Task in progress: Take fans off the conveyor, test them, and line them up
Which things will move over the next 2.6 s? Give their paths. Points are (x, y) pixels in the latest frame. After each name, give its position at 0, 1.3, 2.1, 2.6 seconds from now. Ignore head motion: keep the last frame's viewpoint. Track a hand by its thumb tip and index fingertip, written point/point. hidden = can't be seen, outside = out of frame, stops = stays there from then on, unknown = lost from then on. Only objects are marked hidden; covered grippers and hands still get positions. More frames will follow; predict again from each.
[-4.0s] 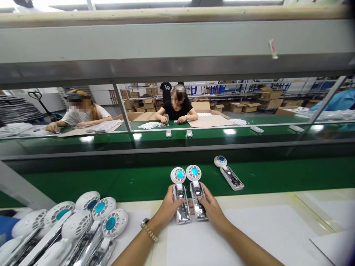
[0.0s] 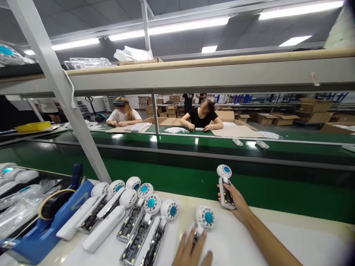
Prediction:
white handheld fan with blue center: (200, 231) (183, 222) stops
white handheld fan with blue center: (226, 188) (235, 217) (220, 259) (221, 265)
left hand: (204, 263)/(211, 246) outside (203, 252)/(209, 230) (206, 252)/(211, 229)
right hand: (223, 186)/(222, 183) (236, 220)/(231, 213) outside/(211, 237) outside/(209, 240)

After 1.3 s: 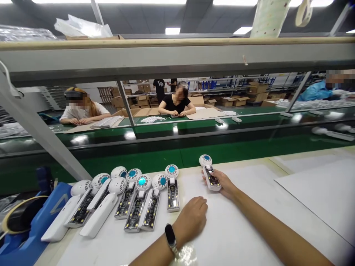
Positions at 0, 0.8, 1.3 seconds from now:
white handheld fan with blue center: (210, 174) (202, 199) (203, 200)
left hand: (203, 216)/(210, 211) (190, 200)/(191, 183) (193, 201)/(193, 182)
right hand: (210, 174)/(207, 172) (207, 205)/(195, 189) (208, 208)/(193, 192)

